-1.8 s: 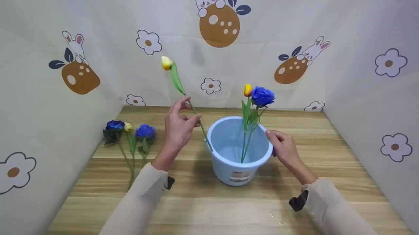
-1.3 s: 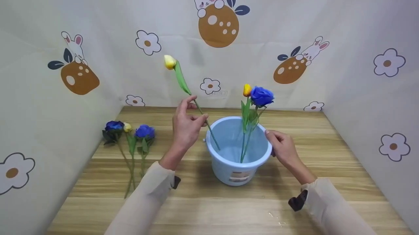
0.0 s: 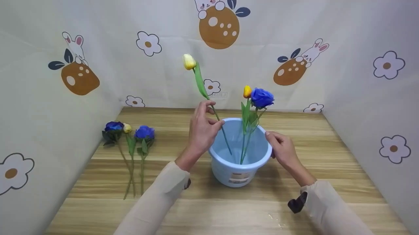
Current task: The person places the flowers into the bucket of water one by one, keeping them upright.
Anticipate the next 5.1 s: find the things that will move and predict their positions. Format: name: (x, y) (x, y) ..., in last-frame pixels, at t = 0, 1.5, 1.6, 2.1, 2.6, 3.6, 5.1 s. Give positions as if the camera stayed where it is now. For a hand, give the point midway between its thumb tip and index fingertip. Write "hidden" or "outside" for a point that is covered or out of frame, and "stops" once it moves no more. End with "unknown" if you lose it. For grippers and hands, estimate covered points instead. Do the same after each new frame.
pale yellow tulip: (211, 105) (229, 112) (231, 112) (235, 115) (237, 118) (236, 123) (236, 127)
left hand: (217, 115) (233, 129) (234, 129) (236, 133) (237, 137) (236, 138) (209, 124)

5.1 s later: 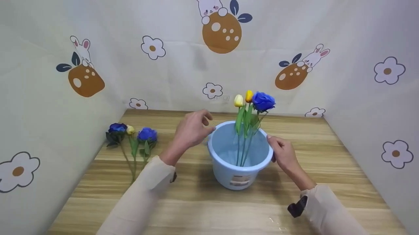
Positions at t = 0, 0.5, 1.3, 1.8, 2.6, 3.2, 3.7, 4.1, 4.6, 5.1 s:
blue rose: (146, 156) (146, 156) (146, 156) (146, 156) (146, 156) (148, 158) (147, 157) (149, 154) (163, 132) (175, 119)
left hand: (211, 127) (183, 128) (154, 148) (146, 159) (143, 166) (143, 171) (146, 167) (146, 162) (162, 144) (178, 133)

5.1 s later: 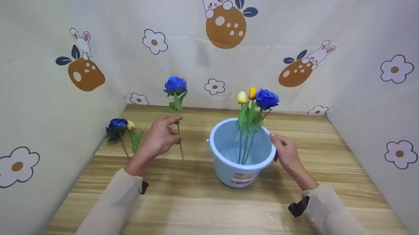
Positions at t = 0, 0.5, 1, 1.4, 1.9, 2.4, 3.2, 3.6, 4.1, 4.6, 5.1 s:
blue rose: (178, 116) (186, 115) (189, 114) (190, 113) (194, 112) (204, 111) (219, 113) (224, 115) (226, 119) (227, 122) (227, 124)
left hand: (180, 130) (188, 125) (192, 123) (194, 121) (199, 119) (209, 119) (222, 128) (227, 132) (230, 136) (230, 141) (230, 144)

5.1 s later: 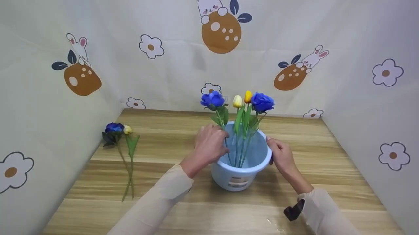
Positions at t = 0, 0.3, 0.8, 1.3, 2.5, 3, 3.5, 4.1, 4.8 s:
left hand: (227, 147) (227, 147) (223, 151) (225, 155) (206, 132) (176, 137) (148, 143) (136, 160) (133, 171)

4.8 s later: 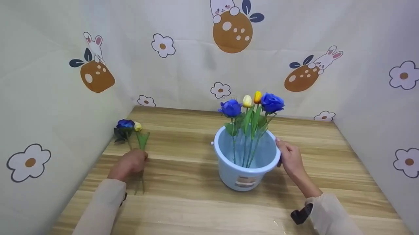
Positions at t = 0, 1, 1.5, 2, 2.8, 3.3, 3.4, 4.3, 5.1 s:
pale yellow tulip: (142, 150) (145, 147) (151, 149) (151, 148) (154, 149) (153, 150) (155, 149) (175, 128) (201, 101)
left hand: (142, 167) (146, 162) (148, 161) (150, 164) (152, 159) (158, 160) (160, 159) (181, 141) (211, 116)

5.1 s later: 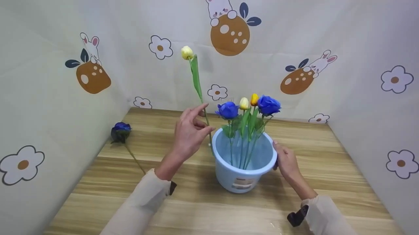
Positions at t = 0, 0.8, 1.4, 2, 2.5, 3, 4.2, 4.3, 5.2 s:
pale yellow tulip: (202, 102) (209, 105) (214, 109) (214, 110) (215, 116) (218, 122) (221, 130) (222, 130) (224, 132)
left hand: (208, 118) (215, 118) (218, 125) (218, 126) (222, 133) (224, 142) (227, 159) stops

